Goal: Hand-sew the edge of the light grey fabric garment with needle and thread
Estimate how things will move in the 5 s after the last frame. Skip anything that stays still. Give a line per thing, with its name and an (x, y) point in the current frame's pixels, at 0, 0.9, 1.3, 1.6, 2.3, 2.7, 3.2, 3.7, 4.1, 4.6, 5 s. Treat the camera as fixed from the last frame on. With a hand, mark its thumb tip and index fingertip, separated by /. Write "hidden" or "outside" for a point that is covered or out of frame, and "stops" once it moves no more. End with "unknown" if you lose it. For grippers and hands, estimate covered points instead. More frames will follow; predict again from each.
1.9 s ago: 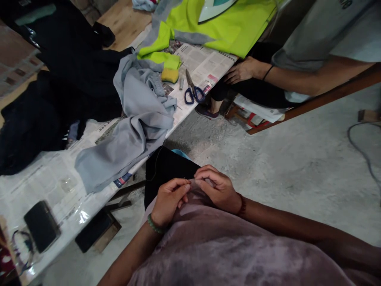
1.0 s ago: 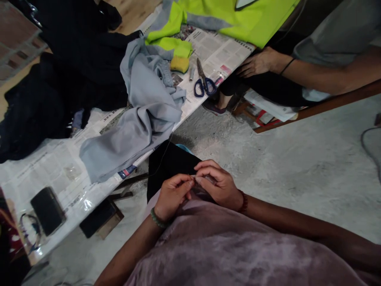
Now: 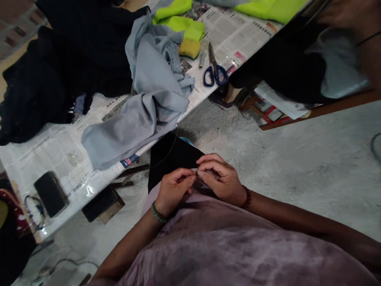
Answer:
sewing needle with thread: (196, 172) (179, 182) (169, 189) (164, 195) (160, 203) (161, 202) (162, 200) (162, 198) (163, 197) stops
left hand: (197, 177)/(195, 177) (180, 185)/(180, 184) (172, 194)/(172, 191) (166, 199)/(169, 195) (160, 207)/(163, 202) (163, 205)/(165, 200) (163, 204)/(165, 199) (164, 202)/(166, 199) (165, 201)/(167, 197) stops
right hand: (201, 172)/(199, 173) (183, 182)/(181, 184) (172, 191)/(171, 193) (166, 195)/(165, 198) (161, 202)/(161, 205) (162, 201)/(162, 204) (162, 199)/(162, 201) (163, 197)/(163, 199) (163, 195)/(163, 197) (164, 193)/(164, 194) (163, 195)/(162, 197)

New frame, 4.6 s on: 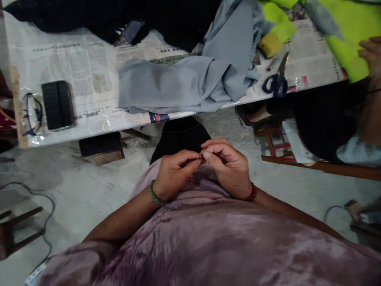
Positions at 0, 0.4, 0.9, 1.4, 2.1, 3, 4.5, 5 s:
sewing needle with thread: (202, 156) (201, 156) (201, 155) (201, 154) (200, 154) (199, 157) (193, 152) (191, 147)
left hand: (201, 162)/(203, 160) (201, 161)/(202, 159) (203, 161)/(203, 159) (202, 161)/(203, 159) (200, 160)/(203, 160) (196, 157)/(200, 158) (188, 148)/(190, 152) (188, 147)/(191, 150)
right hand: (206, 154)/(204, 156) (204, 156)/(202, 157) (206, 153)/(203, 155) (205, 155)/(203, 155) (204, 154)/(202, 155) (199, 157)/(200, 160) (205, 163)/(204, 168) (204, 164)/(201, 166)

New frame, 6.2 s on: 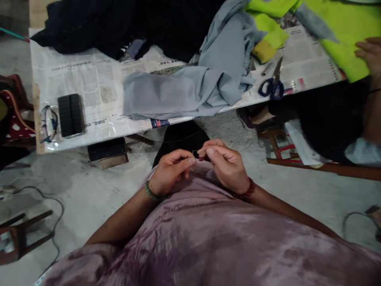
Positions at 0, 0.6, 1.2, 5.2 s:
sewing needle with thread: (196, 157) (186, 155) (160, 159) (69, 189)
left hand: (195, 159)/(194, 161) (183, 160)/(183, 160) (154, 165)/(157, 166) unknown
right hand: (208, 150)/(200, 155) (210, 147)/(204, 145) (236, 126)/(232, 125) (258, 83)/(255, 83)

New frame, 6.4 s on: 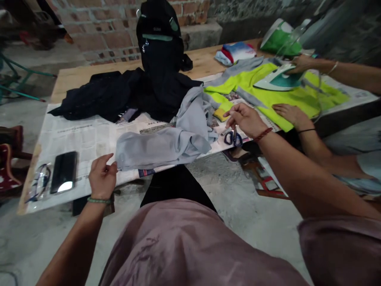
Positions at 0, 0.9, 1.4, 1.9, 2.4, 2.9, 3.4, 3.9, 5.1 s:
sewing needle with thread: (117, 160) (168, 161) (204, 163) (198, 160) (195, 158) (192, 171) (189, 172) (194, 184) (207, 157)
left hand: (114, 164)/(114, 156) (165, 164)/(167, 159) (206, 167)/(206, 166) (195, 160)/(197, 164) (192, 162)/(195, 164) (194, 177)/(195, 180) (189, 180)/(191, 185) (192, 189)/(195, 193) (208, 154)/(207, 156)
right hand: (227, 112)/(230, 113) (206, 153)/(206, 154) (205, 160)/(205, 162) (202, 157)/(204, 158) (212, 151)/(214, 151) (219, 165)/(221, 167) (201, 162)/(201, 162) (206, 169)/(206, 171) (206, 173)/(205, 173)

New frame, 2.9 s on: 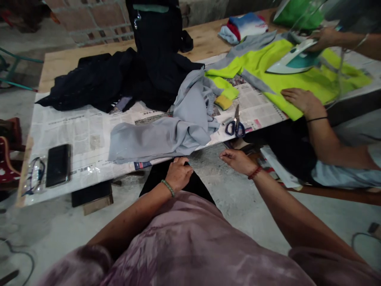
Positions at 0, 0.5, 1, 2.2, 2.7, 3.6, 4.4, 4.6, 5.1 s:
blue-handled scissors: (236, 124) (236, 124) (236, 124) (236, 124) (236, 124) (245, 125) (236, 159) (235, 159) (228, 156)
sewing needle with thread: (190, 163) (188, 164) (193, 176) (207, 149) (215, 151) (215, 146) (217, 148) stops
left hand: (192, 170)/(193, 173) (187, 173)/(189, 178) (190, 181)/(193, 185) (208, 145)/(207, 148) (215, 147)/(216, 148) (213, 146)/(214, 148) (215, 148)/(216, 150) (215, 148)/(216, 150) (221, 148)/(219, 152)
right hand: (219, 157)/(221, 159) (200, 155)/(200, 154) (205, 162)/(206, 163) (206, 166)/(204, 165) (215, 163)/(213, 164) (241, 126)/(243, 128) (231, 159)/(227, 159) (237, 157)/(228, 160) (227, 155)/(222, 159)

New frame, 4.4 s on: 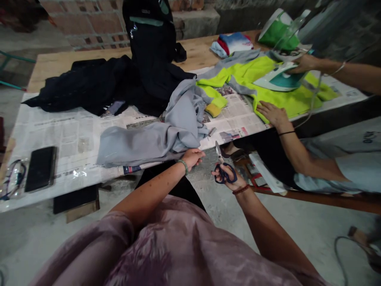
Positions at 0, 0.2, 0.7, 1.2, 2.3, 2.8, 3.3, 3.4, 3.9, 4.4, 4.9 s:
blue-handled scissors: (222, 164) (221, 164) (214, 162) (212, 163) (225, 124) (224, 127) stops
sewing needle with thread: (205, 154) (204, 155) (206, 155) (203, 160) (170, 180) (170, 179) (169, 176) (164, 176) (138, 192) (116, 202) (140, 198)
small grey thread spool: (212, 132) (212, 132) (212, 132) (212, 132) (212, 132) (206, 126) (218, 121) stops
left hand: (203, 154)/(204, 156) (203, 154)/(204, 156) (208, 154)/(207, 158) (203, 160)/(203, 164) (170, 177)/(170, 182) (170, 175)/(171, 181) (166, 174)/(169, 178) (159, 174)/(164, 178) (132, 195)/(139, 196) (115, 205)/(123, 205) (138, 201)/(144, 205)
right hand: (218, 164)/(215, 165) (223, 163)/(216, 166) (213, 161)/(210, 164) (208, 165)/(211, 166) (224, 127)/(232, 124) (212, 132)/(205, 129) (222, 114)/(220, 115) (220, 117)/(218, 116) (141, 189)/(139, 196) (113, 191)/(119, 193) (136, 190)/(139, 196)

